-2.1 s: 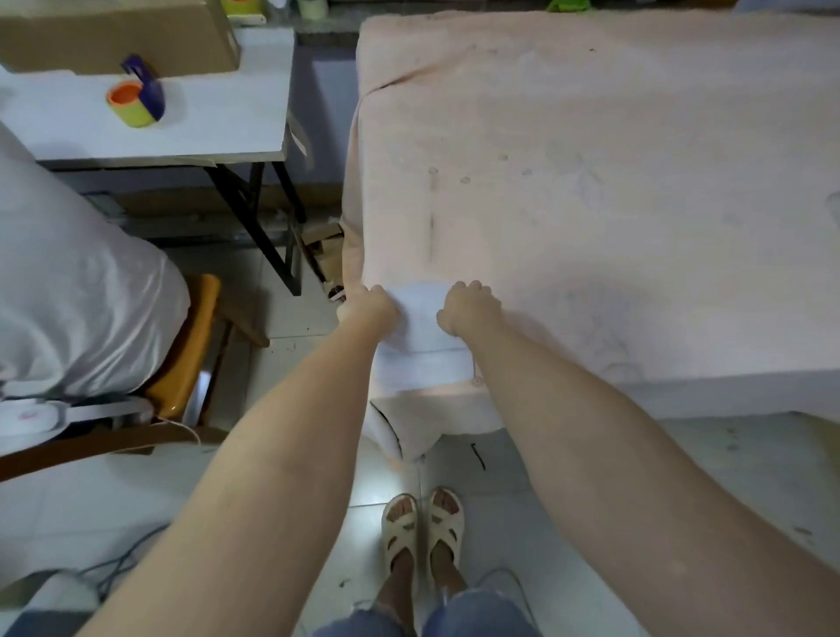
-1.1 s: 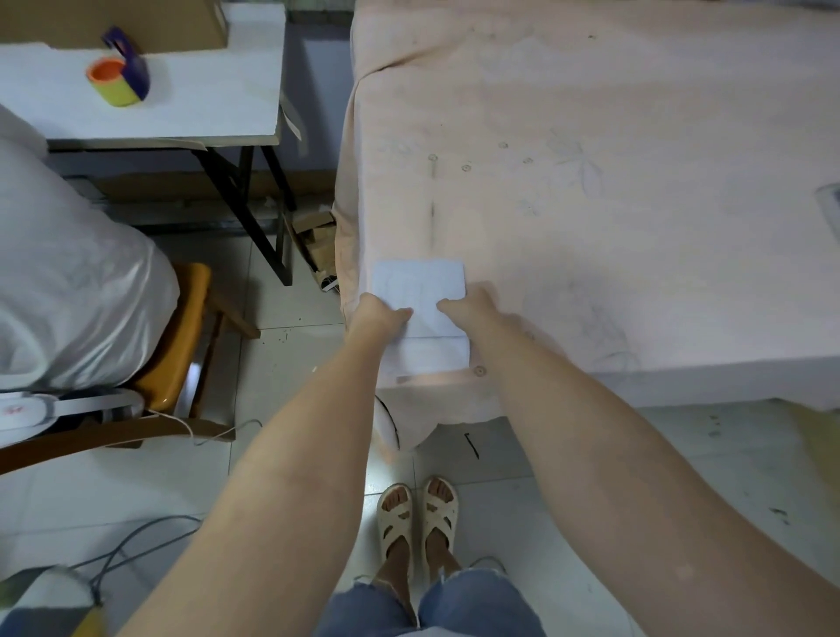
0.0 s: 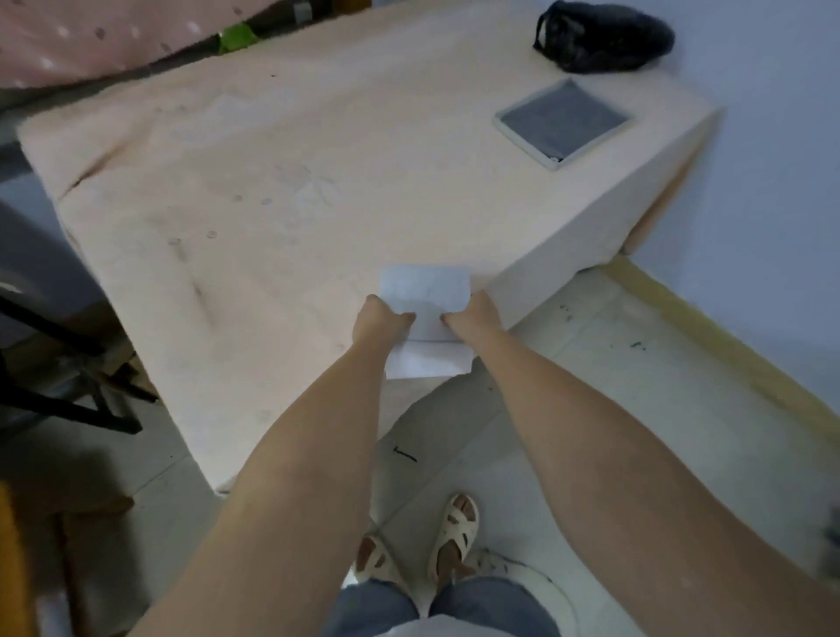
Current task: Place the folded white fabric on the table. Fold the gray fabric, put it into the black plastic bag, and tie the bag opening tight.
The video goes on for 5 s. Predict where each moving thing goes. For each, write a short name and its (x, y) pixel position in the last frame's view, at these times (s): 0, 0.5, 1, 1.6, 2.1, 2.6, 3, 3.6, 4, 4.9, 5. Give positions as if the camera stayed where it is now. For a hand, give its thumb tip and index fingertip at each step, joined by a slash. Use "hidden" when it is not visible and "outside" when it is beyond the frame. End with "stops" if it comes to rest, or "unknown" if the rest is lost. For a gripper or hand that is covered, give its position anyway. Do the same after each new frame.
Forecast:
folded white fabric: (427, 320) (547, 287) (599, 258) (606, 177) (592, 123) (562, 107) (503, 129) (484, 154) (483, 148) (481, 157) (481, 157)
left hand: (412, 312)/(383, 309) (531, 275)/(501, 263) (591, 246)/(565, 230) (596, 166)/(571, 163) (580, 112)/(542, 112) (548, 102)/(518, 108) (489, 127)/(467, 134) (472, 155)/(448, 166) (479, 149)/(453, 143) (510, 116)/(489, 105) (520, 114)/(499, 102)
right hand: (444, 317)/(455, 306) (566, 283)/(575, 270) (617, 258)/(636, 255) (625, 170)/(643, 171) (604, 120)/(620, 109) (572, 102)/(576, 88) (510, 127)/(507, 108) (496, 154)/(490, 128) (484, 146)/(470, 131) (533, 106)/(527, 89) (546, 104)/(542, 88)

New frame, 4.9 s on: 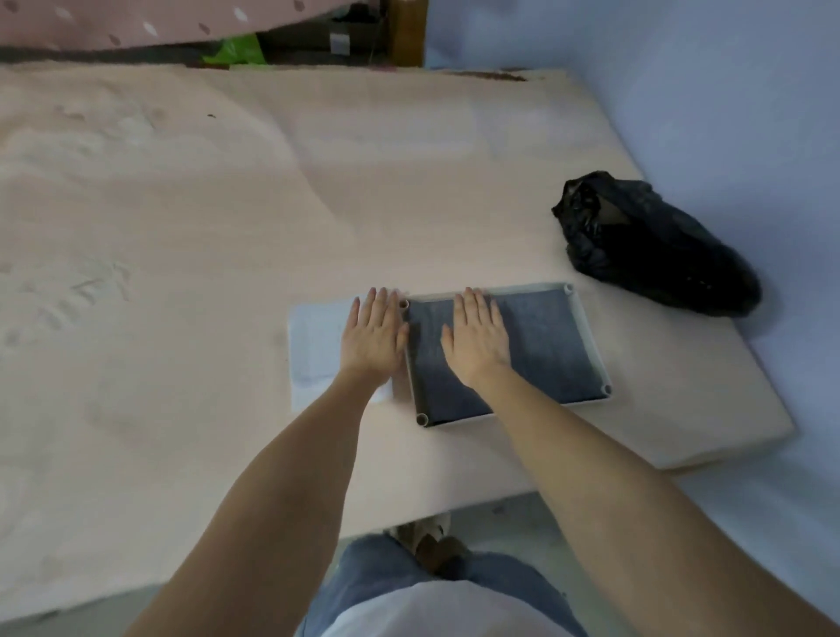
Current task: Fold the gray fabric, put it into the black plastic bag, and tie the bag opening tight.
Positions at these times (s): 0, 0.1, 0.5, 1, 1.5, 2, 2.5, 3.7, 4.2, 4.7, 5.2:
gray fabric: (514, 351) (514, 351) (514, 351) (514, 351) (514, 351) (514, 351) (481, 358) (500, 350) (493, 354) (495, 353) (486, 347)
left hand: (403, 320)/(391, 287) (424, 323)/(411, 289) (462, 336)/(446, 305) (454, 360)/(433, 331) (445, 359)/(422, 331) (544, 332)/(536, 318) (564, 313)/(537, 312) (502, 316)/(492, 323) (470, 328)/(455, 320) (474, 336)/(462, 308) (494, 332)/(479, 305)
right hand: (445, 321)/(461, 290) (469, 326)/(487, 295) (525, 327)/(540, 297) (552, 338)/(559, 307) (547, 336)/(554, 305) (575, 350)/(577, 346) (578, 368)/(583, 371) (517, 398)/(517, 361) (489, 398)/(483, 366) (496, 334)/(496, 299) (498, 339)/(494, 305)

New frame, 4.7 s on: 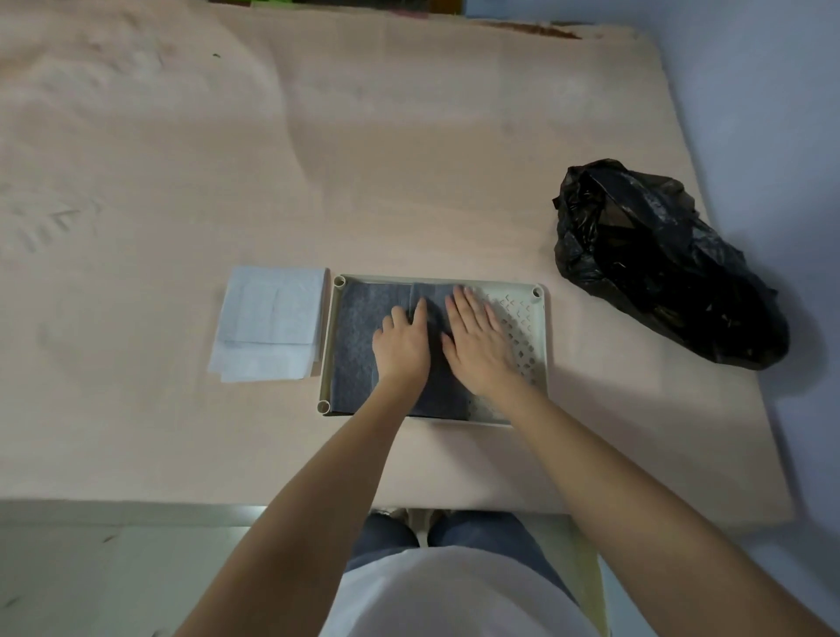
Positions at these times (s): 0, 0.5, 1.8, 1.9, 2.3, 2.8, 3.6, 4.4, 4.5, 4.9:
gray fabric: (420, 352) (406, 344) (406, 344) (406, 344) (406, 344) (406, 344) (404, 346) (421, 336) (426, 336) (447, 348)
left hand: (419, 328)/(414, 295) (442, 328)/(436, 295) (428, 388)/(426, 333) (422, 399)/(422, 337) (422, 401)/(424, 344) (363, 329)/(361, 318) (349, 293)/(335, 281) (376, 262)/(365, 291) (394, 264)/(384, 288) (453, 281)/(445, 288)
right hand: (442, 331)/(453, 292) (445, 336)/(453, 298) (460, 402)/(453, 357) (462, 413)/(447, 378) (467, 417)/(445, 395) (404, 384)/(410, 378) (331, 356)/(354, 374) (382, 359)/(385, 369) (399, 354)/(407, 370) (444, 353)/(460, 382)

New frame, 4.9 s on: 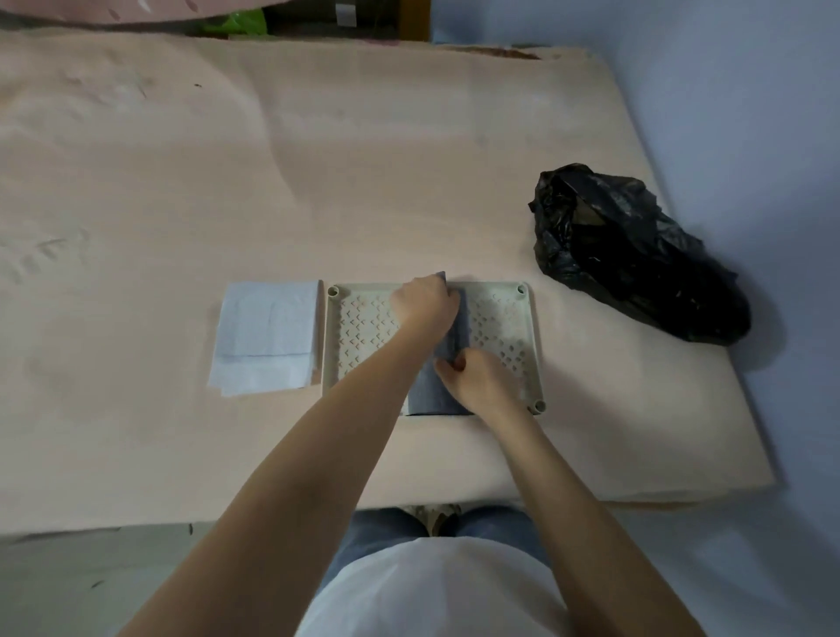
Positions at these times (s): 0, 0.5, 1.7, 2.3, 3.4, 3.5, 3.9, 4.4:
left hand: (443, 285)/(436, 293) (451, 316)/(440, 308) (450, 340)/(424, 306) (439, 388)/(428, 332) (429, 400)/(430, 368) (416, 366)/(414, 348) (417, 344)/(400, 335) (404, 325)/(398, 335)
right hand: (440, 354)/(457, 380) (460, 364)/(471, 384) (455, 330)/(453, 298) (440, 384)/(437, 340) (482, 409)/(465, 397) (482, 367)/(476, 355) (447, 346)/(461, 345) (451, 334)/(459, 328)

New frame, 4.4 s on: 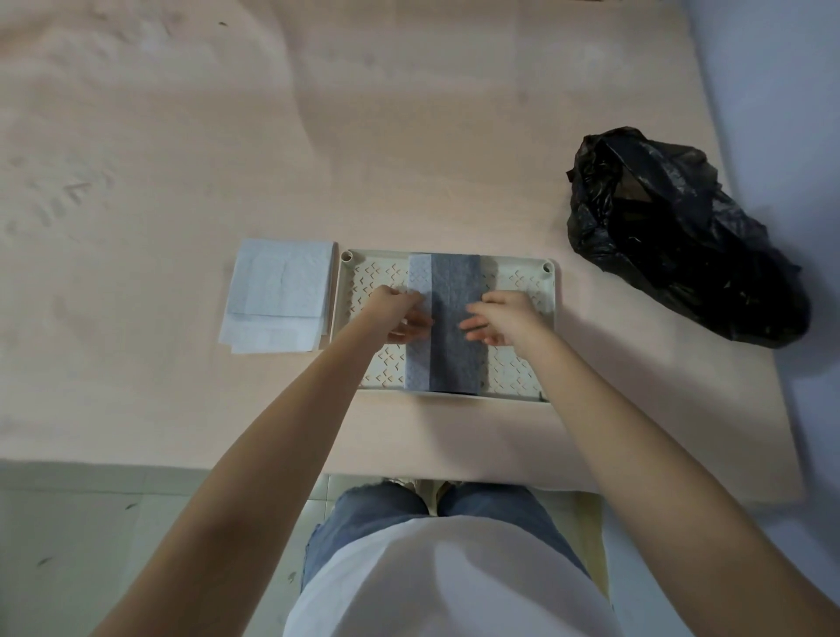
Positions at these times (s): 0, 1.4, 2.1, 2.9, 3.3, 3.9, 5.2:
left hand: (419, 294)/(412, 303) (441, 319)/(427, 301) (439, 352)/(428, 312) (434, 347)/(429, 302) (448, 369)/(433, 314) (447, 371)/(434, 316) (445, 314)/(425, 299)
right hand: (466, 307)/(477, 301) (460, 323)/(473, 301) (464, 347)/(478, 316) (440, 349)/(444, 305) (441, 342)/(442, 301) (444, 380)/(445, 332) (461, 307)/(471, 298)

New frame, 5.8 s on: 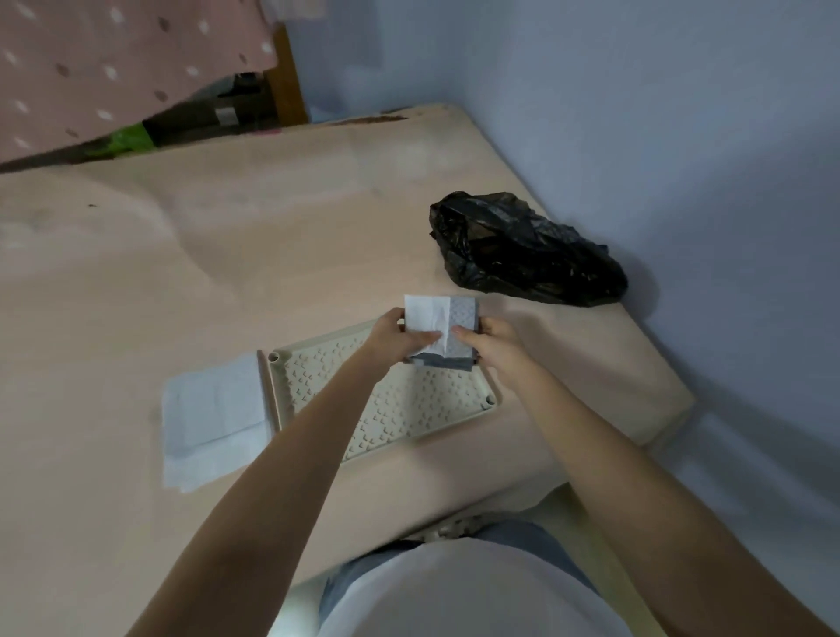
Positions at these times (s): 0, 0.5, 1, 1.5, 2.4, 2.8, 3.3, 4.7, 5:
gray fabric: (441, 330) (523, 307) (554, 254) (547, 241) (560, 214) stops
black plastic bag: (522, 252) (522, 252) (522, 252) (522, 252) (519, 242) (518, 244) (523, 241) (513, 222) (512, 225)
left hand: (441, 332)/(417, 317) (513, 305)/(485, 294) (519, 257)/(495, 257) (508, 258)/(491, 253) (431, 236)/(405, 243) (461, 256)/(457, 259) (454, 227)/(465, 243) (415, 211)/(418, 201) (432, 203)/(437, 194)
right hand: (452, 329)/(456, 324) (523, 308)/(531, 309) (551, 262)/(546, 281) (535, 264)/(548, 269) (605, 233)/(596, 246) (553, 260)/(561, 266) (594, 252)/(594, 270) (604, 223)/(599, 227) (569, 223)/(562, 239)

